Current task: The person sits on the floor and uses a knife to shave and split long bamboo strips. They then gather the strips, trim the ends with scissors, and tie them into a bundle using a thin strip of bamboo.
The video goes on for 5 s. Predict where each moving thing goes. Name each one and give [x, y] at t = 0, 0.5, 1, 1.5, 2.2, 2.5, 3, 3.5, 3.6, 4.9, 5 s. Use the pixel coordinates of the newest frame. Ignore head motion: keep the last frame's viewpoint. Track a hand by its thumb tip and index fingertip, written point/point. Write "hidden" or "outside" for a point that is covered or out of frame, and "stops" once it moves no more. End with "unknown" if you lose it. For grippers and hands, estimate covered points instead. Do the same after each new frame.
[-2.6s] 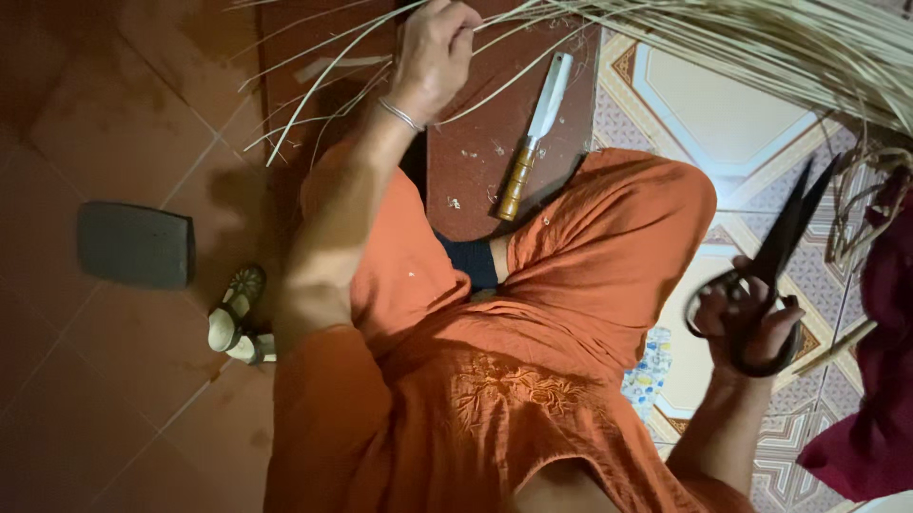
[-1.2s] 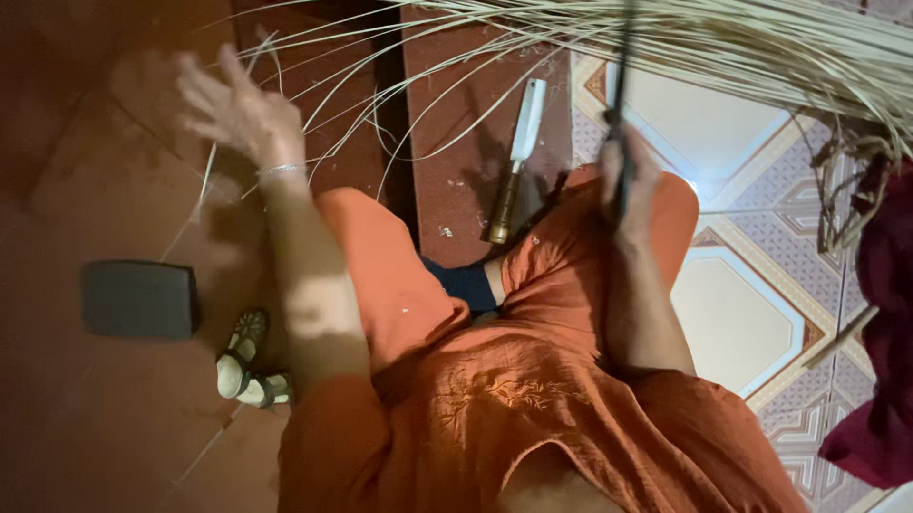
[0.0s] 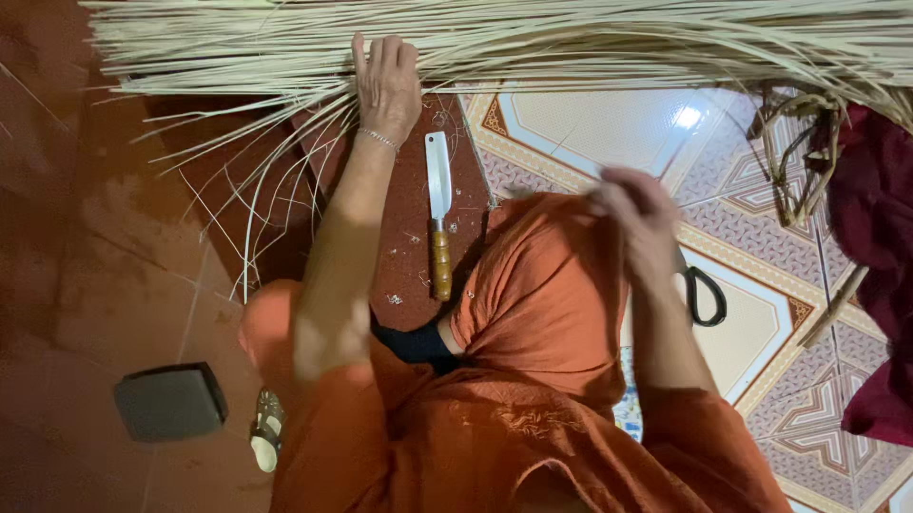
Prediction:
small bundle of bamboo strips: [485, 68] [497, 126] [508, 115] [518, 126] [543, 131] [563, 128] [608, 125] [582, 118] [567, 116] [295, 290] [305, 277]
single thin pale bamboo strip: hidden hidden hidden hidden [517, 113] [442, 124] outside [191, 21] [191, 21] hidden hidden
left hand: [404, 66]/[412, 56] [439, 173]/[428, 145] [476, 144]/[476, 108] [460, 144]/[473, 129] [513, 123]/[509, 126] [504, 93]/[506, 89] [564, 20]/outside [483, 152]/[492, 134] [472, 145]/[482, 127] [337, 290]/[303, 257] [336, 275]/[320, 250]
right hand: [608, 187]/[604, 172] [573, 53]/[560, 67] [575, 59]/[557, 50] [562, 82]/[552, 90] [573, 81]/[566, 76] [579, 83]/[564, 88] [603, 87]/[555, 92] [553, 91]/[530, 73] [564, 88]/[546, 56] [345, 148]/[342, 192] [349, 146]/[346, 189]

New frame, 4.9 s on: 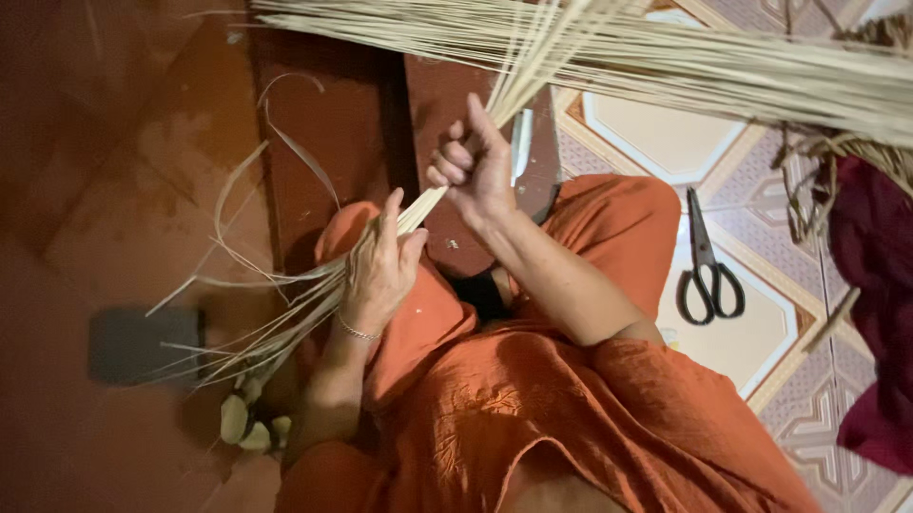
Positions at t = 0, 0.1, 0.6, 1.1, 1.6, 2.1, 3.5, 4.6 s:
small bundle of bamboo strips: [428, 202] [431, 197] [399, 171] [376, 166] [382, 168] [409, 167] [415, 181] [428, 205]
thin tan tying strip: hidden hidden hidden [809, 199] [764, 180] [559, 135] hidden hidden
left hand: [418, 233]/[394, 193] [417, 220]/[405, 194] [390, 196]/[395, 186] [383, 196]/[377, 180] [392, 186]/[391, 175] [402, 175]/[415, 167] [414, 167]/[422, 154] [437, 196]/[436, 194]
right hand: [478, 98]/[462, 137] [483, 96]/[466, 136] [524, 112]/[508, 102] [786, 227]/[797, 215] [676, 178]/[681, 177] [477, 154]/[472, 146] [441, 181]/[427, 176] [426, 135]/[420, 119]

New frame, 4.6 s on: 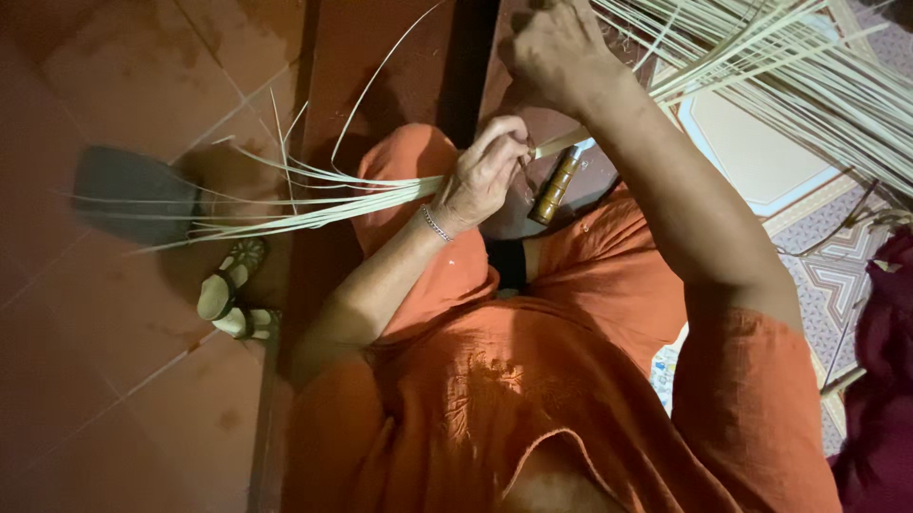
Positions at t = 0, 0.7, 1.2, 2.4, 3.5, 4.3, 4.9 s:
small bundle of bamboo strips: [506, 161] [493, 126] [493, 116] [491, 143] [509, 133] [497, 142] [486, 142]
thin tan tying strip: hidden [513, 137] [513, 119] [473, 190] [446, 158] [438, 153] [412, 137]
left hand: [519, 155]/[521, 152] [494, 102]/[492, 109] [501, 96]/[505, 97] [515, 121]/[535, 109] [513, 129]/[520, 112] [509, 116]/[506, 107] [472, 88]/[472, 95]
right hand: [520, 81]/[520, 60] [513, 161]/[518, 140] [534, 162]/[536, 164] [547, 164]/[535, 166] [527, 130]/[538, 121] [543, 120]/[547, 117] [542, 134]/[547, 129]

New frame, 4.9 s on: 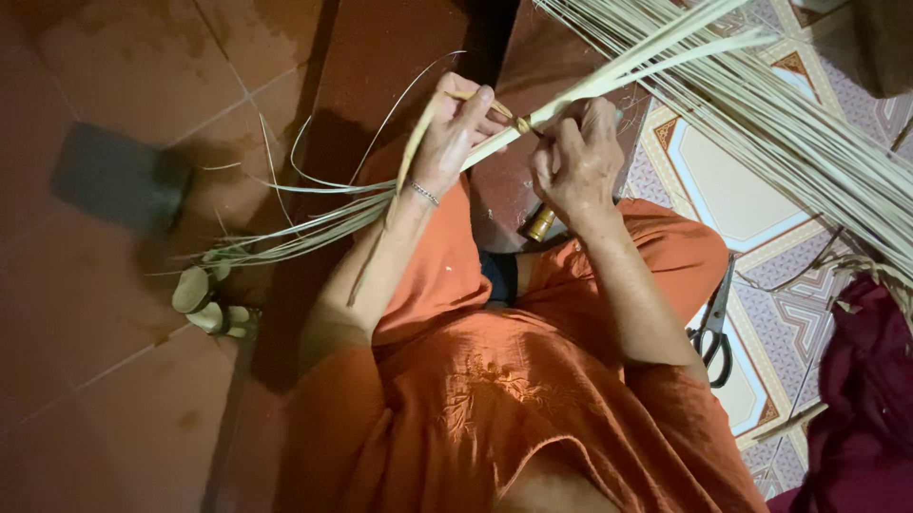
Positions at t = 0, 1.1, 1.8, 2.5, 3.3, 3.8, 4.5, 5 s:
black-handled scissors: [715, 322] [716, 311] [728, 333] [771, 288] [515, 204] [509, 198] [799, 284] [723, 327]
small bundle of bamboo strips: [492, 144] [484, 129] [469, 149] [465, 148] [468, 143] [470, 144] [479, 166] [459, 202]
thin tan tying strip: [419, 131] [411, 51] [394, 38] [390, 55] [386, 60] [388, 58] [526, 109] [581, 196]
left hand: [483, 90]/[481, 98] [449, 57]/[469, 76] [462, 70]/[478, 83] [463, 72]/[475, 88] [451, 72]/[465, 87] [447, 71]/[463, 89] [500, 142]/[489, 131] [496, 198]/[495, 199]
right hand: [547, 142]/[554, 138] [706, 314]/[715, 316] [703, 335]/[737, 347] [748, 279]/[725, 270] [561, 200]/[491, 205] [534, 192]/[484, 210] [774, 289]/[778, 282] [721, 307]/[759, 309]

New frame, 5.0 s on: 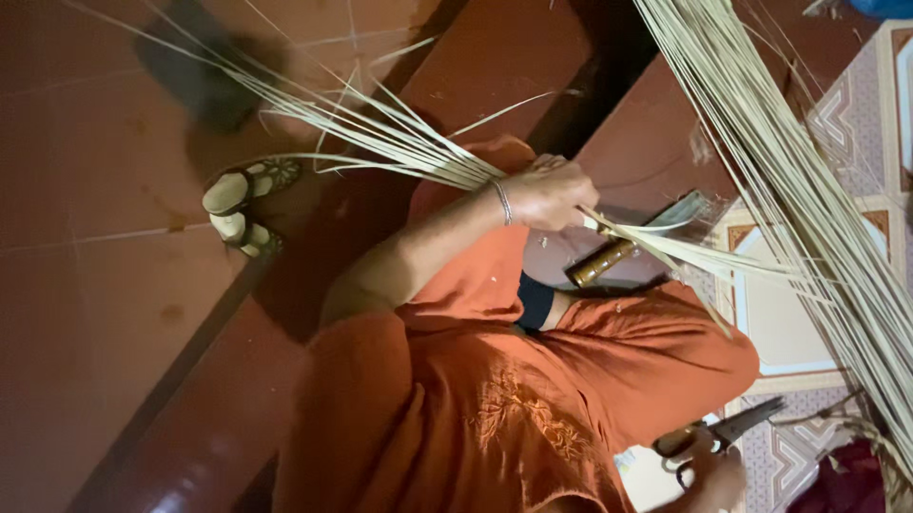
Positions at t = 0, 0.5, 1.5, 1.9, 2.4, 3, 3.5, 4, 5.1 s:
black-handled scissors: [716, 435] [771, 494] stops
small bundle of bamboo strips: [556, 207] [537, 223] [531, 0] [500, 25] outside outside outside stops
thin tan tying strip: [656, 254] [588, 297] [524, 170] [503, 153] [510, 166] [506, 157] [564, 150] [706, 217] [815, 420]
left hand: [575, 221]/[572, 221] [562, 239]/[564, 248] [498, 162]/[501, 149] [480, 143]/[482, 132] [486, 156]/[488, 143] [480, 158]/[487, 132] [517, 136]/[516, 129] [672, 219]/[711, 179] [784, 314]/[901, 310]
right hand: [723, 415]/[757, 432] [665, 308]/[723, 268] [523, 29]/outside [518, 56]/[517, 61] outside [543, 40]/[545, 28] [562, 137]/[543, 153] [714, 262]/[699, 262] [818, 427]/[820, 411]

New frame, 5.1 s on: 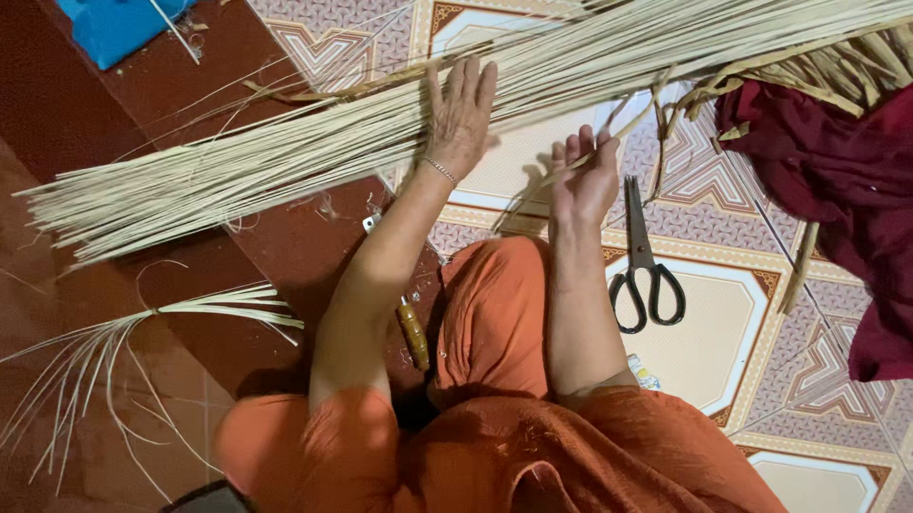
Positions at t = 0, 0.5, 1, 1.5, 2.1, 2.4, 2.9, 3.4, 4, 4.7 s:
large bundle of long bamboo strips: [506, 93] [543, 78] [568, 99] [567, 113] [564, 145] [533, 158] [516, 159] [515, 161] [450, 177] [358, 334]
thin tan tying strip: [606, 143] [586, 126] [629, 88] [618, 99] [679, 76] [643, 84] [626, 63] [631, 65] [590, 81] [390, 232]
brown ragged bamboo strip: [364, 87] [364, 87] [364, 87] [364, 87] [364, 87] [461, 216] hidden hidden [356, 176] [356, 176]
left hand: [495, 139]/[488, 55] [545, 123]/outside [548, 134]/[575, 83] [530, 140]/[533, 105] [485, 210]/[440, 133] [482, 195]/[465, 161] unknown
right hand: [615, 140]/[596, 135] [600, 118]/[583, 122] [632, 101]/[621, 99] [623, 108]/[611, 104] [668, 99]/[663, 85] [638, 105]/[626, 91] [619, 82]/[616, 67] [629, 80]/[619, 65] [596, 109]/[581, 100] [407, 249]/[400, 253]

